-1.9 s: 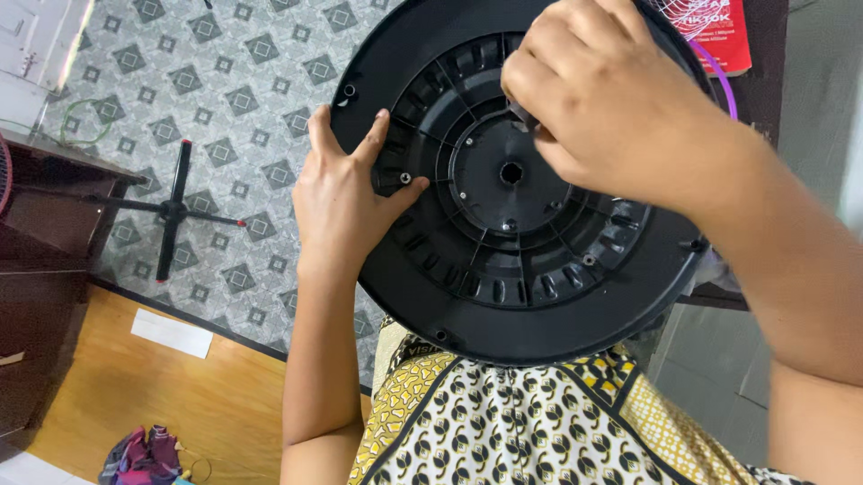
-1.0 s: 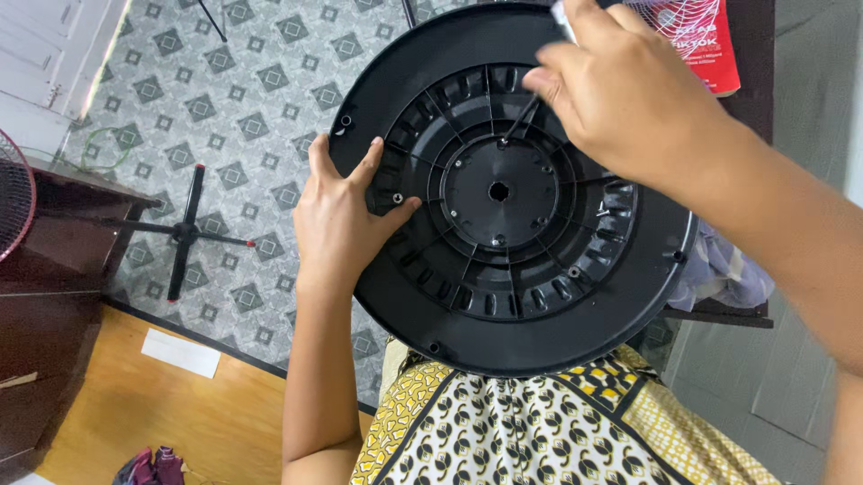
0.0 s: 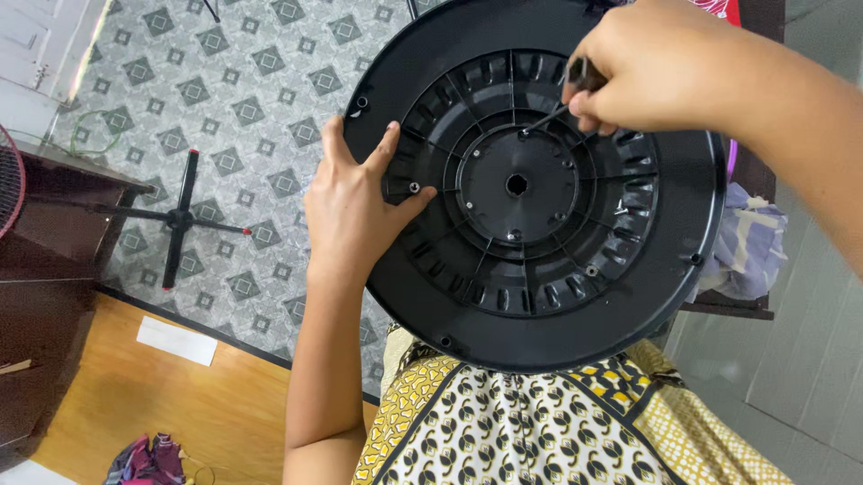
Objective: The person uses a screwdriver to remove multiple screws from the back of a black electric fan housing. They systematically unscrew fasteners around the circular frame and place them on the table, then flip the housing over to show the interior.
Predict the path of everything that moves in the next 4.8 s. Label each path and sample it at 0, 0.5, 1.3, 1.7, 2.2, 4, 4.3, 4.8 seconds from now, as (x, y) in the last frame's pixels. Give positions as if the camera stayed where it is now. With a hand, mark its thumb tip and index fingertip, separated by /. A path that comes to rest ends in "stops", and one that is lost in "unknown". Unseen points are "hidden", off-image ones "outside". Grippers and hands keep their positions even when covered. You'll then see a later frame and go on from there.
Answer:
metal T-handle screwdriver: (573, 97) (549, 108) (593, 104) (575, 98) (586, 108) (579, 114) (572, 108) (544, 122)
right hand: (581, 106)/(581, 105) (604, 108)/(604, 96) (601, 119)/(593, 106) (573, 99)/(616, 122) (630, 114)/(604, 102) (593, 92)/(580, 43) (587, 90)/(552, 89) (554, 85)/outside

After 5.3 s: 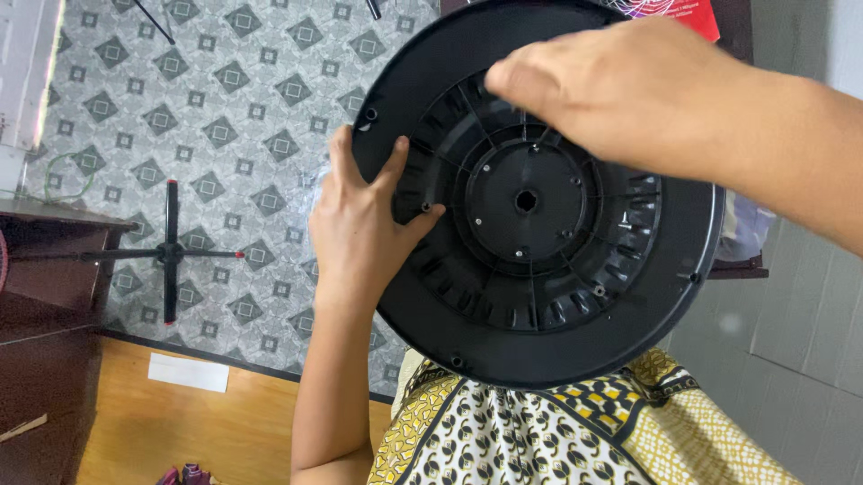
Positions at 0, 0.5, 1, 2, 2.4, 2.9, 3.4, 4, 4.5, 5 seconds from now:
metal T-handle screwdriver: (546, 133) (552, 135) (567, 97) (582, 102) (570, 93) (586, 65) (566, 114) (559, 104) (568, 61) (557, 56)
small silver screw: (535, 147) (537, 148) (533, 149) (540, 148) (552, 140) (556, 138) (560, 137) (573, 135) (568, 136) (559, 136)
right hand: (555, 105)/(512, 70) (604, 100)/(599, 77) (590, 127)/(576, 93) (597, 167)/(576, 101) (601, 99)/(565, 39) (588, 110)/(574, 85) (590, 97)/(568, 85) (592, 91)/(568, 69) (596, 94)/(574, 66) (574, 93)/(565, 88)

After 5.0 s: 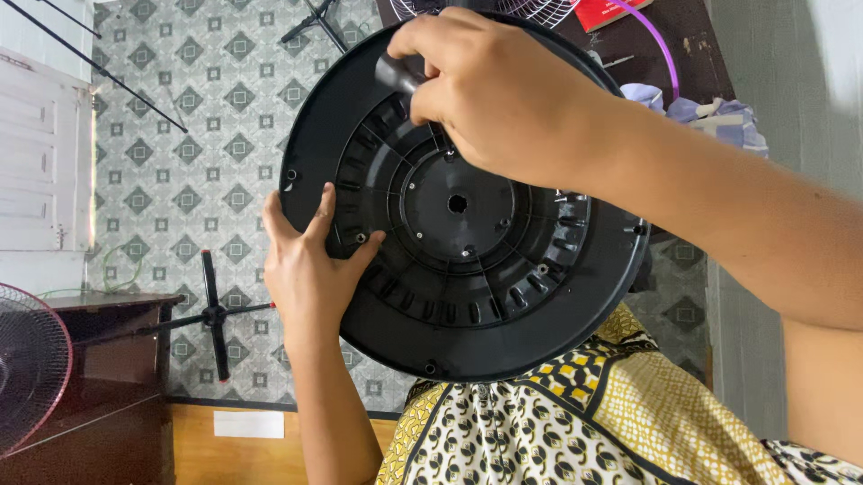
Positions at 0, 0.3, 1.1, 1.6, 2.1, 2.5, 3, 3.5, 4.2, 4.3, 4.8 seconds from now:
metal T-handle screwdriver: (411, 89) (435, 140) (414, 106) (404, 104) (394, 101) (413, 97) (478, 90) (672, 117) (643, 80) (637, 75) (643, 70)
left hand: (380, 238)/(326, 187) (380, 239)/(326, 188) (380, 238)/(327, 185) (378, 237)/(324, 186) (378, 239)/(323, 188) (379, 239)/(324, 189) (379, 241)/(324, 192) (377, 246)/(322, 194) (423, 185)/(429, 166) (424, 187)/(427, 170) (536, 184)/(531, 176)
right hand: (437, 116)/(430, 112) (439, 114)/(395, 91) (432, 122)/(418, 113) (434, 122)/(421, 112) (439, 129)/(409, 116) (437, 125)/(407, 118) (525, 74)/(511, 18) (615, 169)/(647, 109) (605, 133)/(603, 77) (605, 129)/(599, 75) (611, 124)/(604, 71)

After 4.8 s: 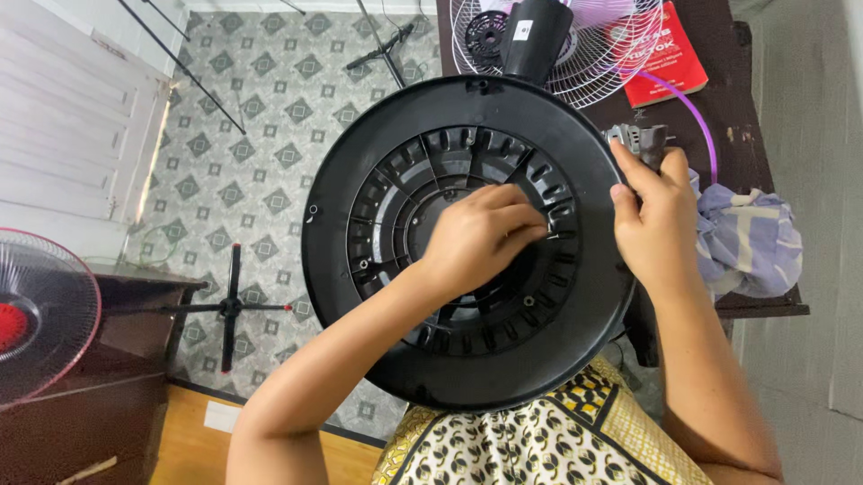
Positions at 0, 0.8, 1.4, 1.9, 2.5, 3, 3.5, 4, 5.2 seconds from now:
round black plastic fan housing: (461, 241) (453, 240) (427, 238) (392, 248) (392, 249) (395, 245) (374, 255) (369, 256) (394, 248)
metal T-handle screwdriver: (653, 151) (656, 163) (542, 212) (495, 273) (492, 270) (487, 271) (497, 259) (480, 260) (459, 269)
left hand: (535, 232)/(533, 224) (342, 255)/(280, 211) (320, 298)/(281, 255) (308, 291)/(253, 253) (312, 292)/(260, 255) (315, 291)/(264, 248) (301, 295)/(249, 254) (306, 289)/(252, 246) (311, 291)/(264, 247)
right hand: (618, 192)/(617, 145) (619, 200)/(622, 154) (562, 211)/(565, 198) (512, 281)/(505, 274) (509, 278)/(488, 269) (512, 284)/(487, 269) (500, 278)/(508, 262) (521, 275)/(503, 260) (462, 293)/(422, 206)

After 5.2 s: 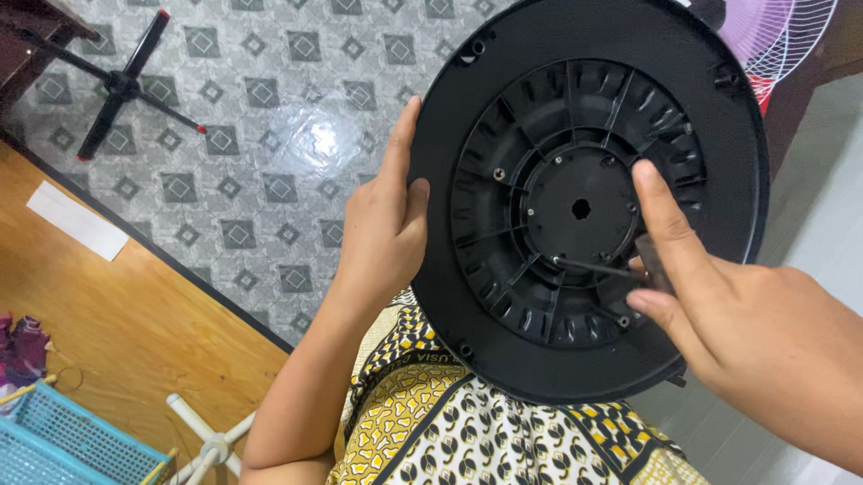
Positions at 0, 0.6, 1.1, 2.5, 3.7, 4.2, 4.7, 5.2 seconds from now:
metal T-handle screwdriver: (645, 276) (642, 268) (652, 269) (646, 254) (646, 271) (637, 281) (654, 266) (641, 275)
left hand: (420, 187)/(407, 98) (417, 187)/(404, 96) (417, 190)/(407, 101) (417, 189)/(404, 97) (412, 194)/(397, 106) stops
right hand: (629, 302)/(640, 183) (688, 293)/(638, 236) (646, 341)/(629, 268) (702, 294)/(682, 240) (681, 313)/(646, 284) (701, 319)/(657, 262) (680, 308)/(655, 267) (677, 314)/(644, 294)

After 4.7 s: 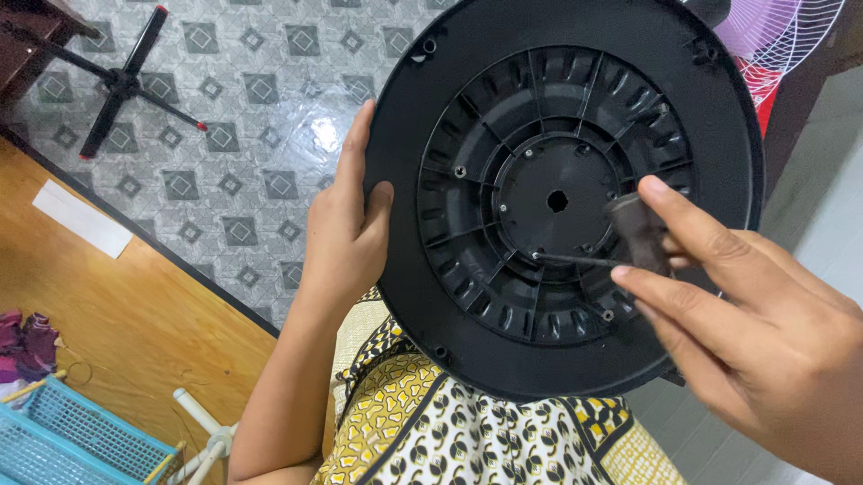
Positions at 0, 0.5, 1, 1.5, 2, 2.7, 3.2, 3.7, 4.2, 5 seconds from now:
metal T-handle screwdriver: (631, 261) (617, 271) (619, 266) (603, 269) (617, 272) (628, 260) (622, 278) (671, 309) (717, 338) (610, 364)
small silver screw: (535, 255) (534, 256) (534, 256) (535, 256) (534, 256) (535, 260) (535, 261) (538, 260) (539, 261) (572, 270)
right hand: (659, 304)/(631, 263) (655, 311)/(620, 291) (643, 297)/(609, 281) (659, 292)/(631, 263) (666, 311)/(632, 290) (650, 309)/(636, 275) (651, 303)/(614, 283) (636, 311)/(590, 256) (634, 299)/(648, 278) (581, 287)/(594, 279)

